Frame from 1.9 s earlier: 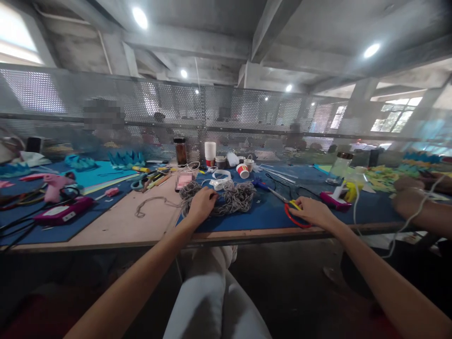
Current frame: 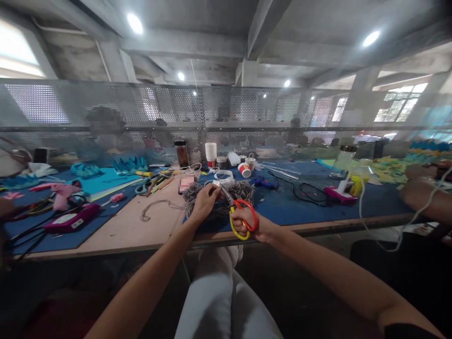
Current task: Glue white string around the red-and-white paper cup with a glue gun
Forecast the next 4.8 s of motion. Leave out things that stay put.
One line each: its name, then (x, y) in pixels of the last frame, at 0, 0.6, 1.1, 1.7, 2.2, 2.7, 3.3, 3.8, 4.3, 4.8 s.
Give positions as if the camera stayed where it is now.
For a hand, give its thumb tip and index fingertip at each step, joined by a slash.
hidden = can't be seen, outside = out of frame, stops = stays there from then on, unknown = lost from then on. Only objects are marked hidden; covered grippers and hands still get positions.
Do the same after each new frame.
scissors with red and yellow handles: (239, 212) (278, 200) (283, 202) stops
left hand: (221, 188)/(220, 192) (218, 180)/(217, 183) (215, 164)/(216, 170) (212, 177)/(211, 182) (216, 200)/(219, 196) (214, 203)/(218, 201) (218, 198)/(222, 193) (227, 192)/(226, 190) (224, 184)/(223, 187) (221, 182)/(221, 186)
right hand: (230, 216)/(238, 220) (277, 200)/(282, 198) (232, 212)/(231, 218) (289, 141)/(290, 150) (285, 120)/(282, 125) (225, 187)/(224, 188) (224, 186)/(223, 187) (231, 174)/(230, 176) (232, 175)/(231, 179) (231, 181)/(229, 181)

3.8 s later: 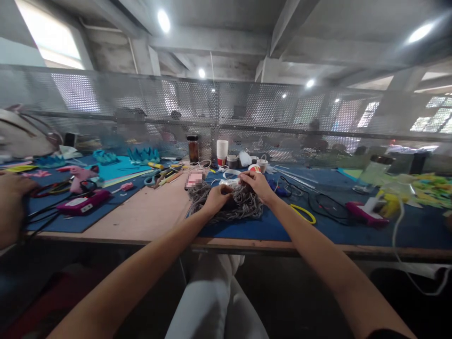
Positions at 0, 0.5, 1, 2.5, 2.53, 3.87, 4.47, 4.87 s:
left hand: (234, 194)/(233, 192) (232, 186)/(230, 189) (228, 184)/(228, 187) (221, 177)/(220, 186) (220, 177)/(219, 186) unknown
right hand: (240, 175)/(239, 177) (241, 177)/(240, 181) (239, 183)/(237, 183) (251, 169)/(249, 173) (252, 168)/(251, 172) (279, 142)/(270, 149) (248, 196)/(247, 193) (260, 193)/(253, 189)

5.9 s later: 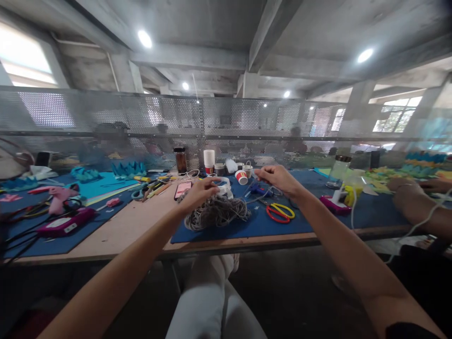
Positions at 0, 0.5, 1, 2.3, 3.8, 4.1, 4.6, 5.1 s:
strand of gray string: (253, 189) (253, 195) (253, 197) hidden (232, 163) hidden hidden hidden
left hand: (219, 191)/(221, 182) (218, 186)/(220, 194) (217, 193)/(218, 201) (214, 193)/(216, 200) (214, 195)/(217, 202) (215, 192)/(218, 200) (225, 195)/(225, 191) (228, 202)/(230, 203)
right hand: (254, 170)/(258, 181) (258, 187)/(256, 188) (262, 190)/(261, 192) unknown

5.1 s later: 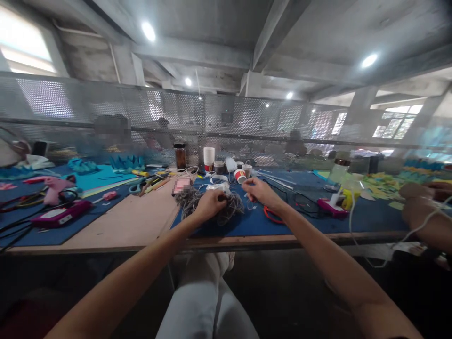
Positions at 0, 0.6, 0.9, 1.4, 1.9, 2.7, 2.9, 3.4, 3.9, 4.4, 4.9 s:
tangled bundle of gray string: (215, 205) (212, 206) (210, 206) (211, 207) (216, 203) (218, 207) (218, 206) (218, 206) (207, 203) (204, 205) (207, 206)
left hand: (226, 201)/(228, 202) (214, 193)/(216, 192) (211, 184)/(213, 188) (219, 194)/(218, 195) (197, 175)/(201, 177) (232, 181)/(233, 186) (228, 180)/(228, 185) (223, 181)/(223, 187) (204, 173)/(205, 176) (209, 178)/(209, 181) (213, 179)/(214, 183)
right hand: (241, 186)/(242, 187) (246, 187)/(241, 184) (246, 192)/(241, 186) (238, 186)/(239, 188) (254, 176)/(252, 176) (239, 190)/(239, 185) (238, 190)/(240, 190) (261, 177)/(266, 184) (328, 147)/(324, 157) (251, 175)/(251, 175) (215, 193)/(216, 193)

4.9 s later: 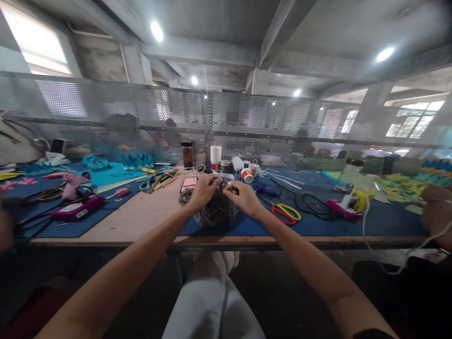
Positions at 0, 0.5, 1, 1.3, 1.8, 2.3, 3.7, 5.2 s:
scissors with red and yellow handles: (282, 212) (282, 212) (282, 212) (282, 212) (282, 212) (282, 211) (230, 243) (231, 228)
tangled bundle of gray string: (215, 204) (215, 203) (211, 203) (206, 202) (201, 203) (205, 202) (203, 207) (204, 208)
strand of gray string: hidden hidden (307, 172) (325, 172) (260, 185) (246, 207) stops
left hand: (221, 178)/(222, 182) (222, 179)/(223, 184) (217, 177)/(218, 180) (207, 178)/(209, 175) (201, 179)/(199, 182) (206, 178)/(204, 181) (194, 211)/(192, 213) (195, 206)/(194, 208)
right hand: (224, 192)/(224, 192) (231, 183)/(231, 184) (333, 134)/(327, 140) (351, 139)/(348, 144) (265, 159)/(263, 163) (276, 199)/(280, 200) (227, 253)/(221, 254) (223, 235)/(224, 237)

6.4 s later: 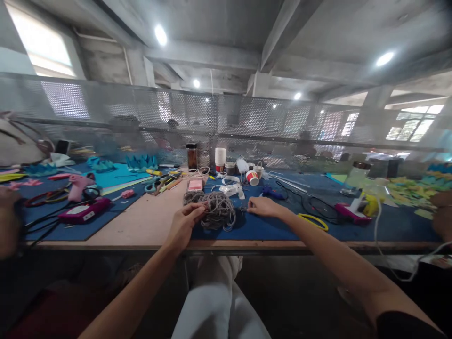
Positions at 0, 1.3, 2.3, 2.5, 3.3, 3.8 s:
strand of gray string: (247, 210) (254, 136) hidden hidden hidden hidden
left hand: (205, 206)/(204, 206) (205, 208)/(205, 209) (210, 198)/(207, 194) (210, 198)/(208, 193) (215, 190)/(214, 187) (212, 200)/(210, 197)
right hand: (247, 211)/(249, 209) (246, 116)/(246, 119) (212, 198)/(208, 197) (214, 195)/(210, 195) (218, 196)/(217, 196) (226, 185)/(224, 186)

